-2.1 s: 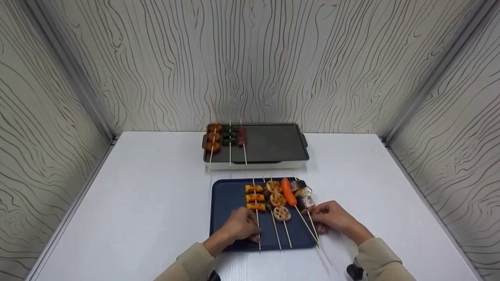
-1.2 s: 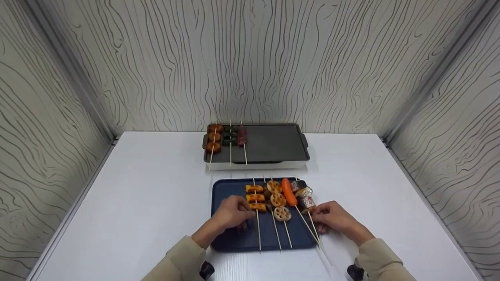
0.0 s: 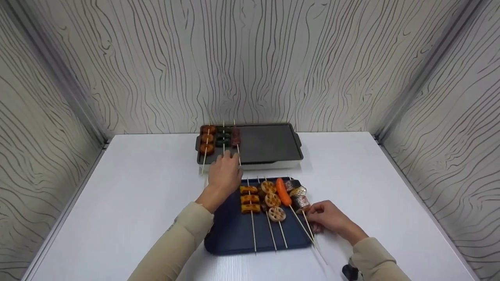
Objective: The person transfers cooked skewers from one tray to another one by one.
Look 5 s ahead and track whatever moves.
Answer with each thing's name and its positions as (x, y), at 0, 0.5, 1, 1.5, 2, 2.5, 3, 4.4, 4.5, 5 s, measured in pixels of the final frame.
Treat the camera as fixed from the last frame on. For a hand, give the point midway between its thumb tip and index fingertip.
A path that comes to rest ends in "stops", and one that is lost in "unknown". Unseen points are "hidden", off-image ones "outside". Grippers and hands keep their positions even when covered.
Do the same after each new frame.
dark red meat skewer: (236, 139) (236, 139) (236, 139) (236, 138) (238, 138) (238, 136) (240, 128) (244, 139) (244, 141) (243, 148)
left hand: (247, 168) (240, 160) (243, 163) (243, 161) (240, 162) (239, 161) (248, 156) (249, 170) (249, 171) (248, 180)

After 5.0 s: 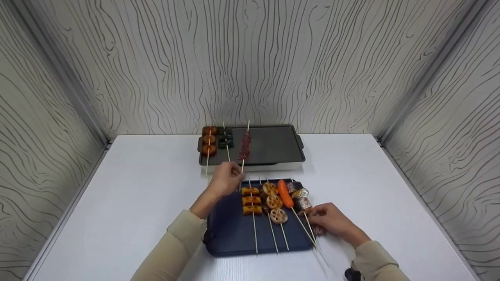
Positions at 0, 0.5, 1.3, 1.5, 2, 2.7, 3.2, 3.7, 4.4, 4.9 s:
dark red meat skewer: (245, 149) (244, 165) (244, 192) (243, 196) (240, 205) stops
left hand: (249, 181) (249, 198) (251, 229) (251, 234) (249, 241) (247, 240) (247, 238) (242, 215) (233, 171) (238, 160)

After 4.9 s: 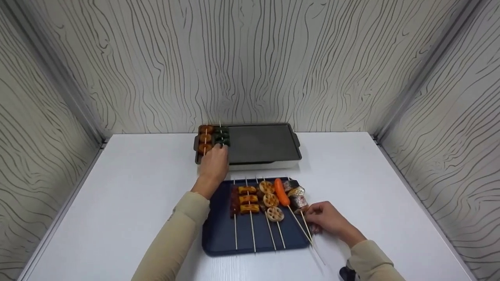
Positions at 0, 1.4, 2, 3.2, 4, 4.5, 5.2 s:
green pepper skewer: (222, 137) (224, 138) (227, 134) (233, 143) (231, 160) (233, 171) (230, 192)
left hand: (234, 159) (225, 162) (229, 161) (239, 174) (237, 193) (238, 205) (234, 227)

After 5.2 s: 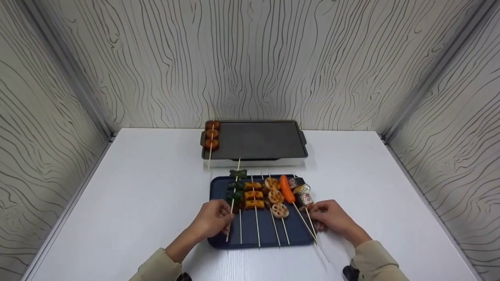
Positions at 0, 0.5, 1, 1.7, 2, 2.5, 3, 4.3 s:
green pepper skewer: (236, 187) (230, 195) (227, 195) stops
left hand: (239, 222) (236, 229) (234, 229) (235, 230) (234, 226) (222, 189) (215, 156) (216, 160)

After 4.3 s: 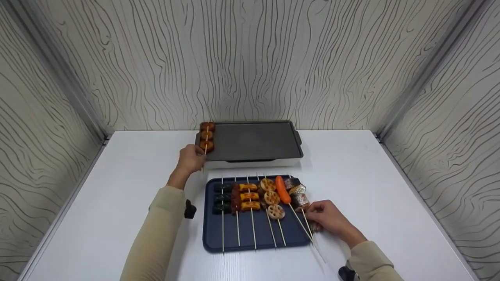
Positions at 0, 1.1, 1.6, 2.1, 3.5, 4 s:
skewer of three round brown slices: (206, 136) (203, 139) (203, 153) (202, 173) (207, 202) (207, 201)
left hand: (211, 162) (212, 177) (210, 193) (209, 215) (216, 242) (218, 242)

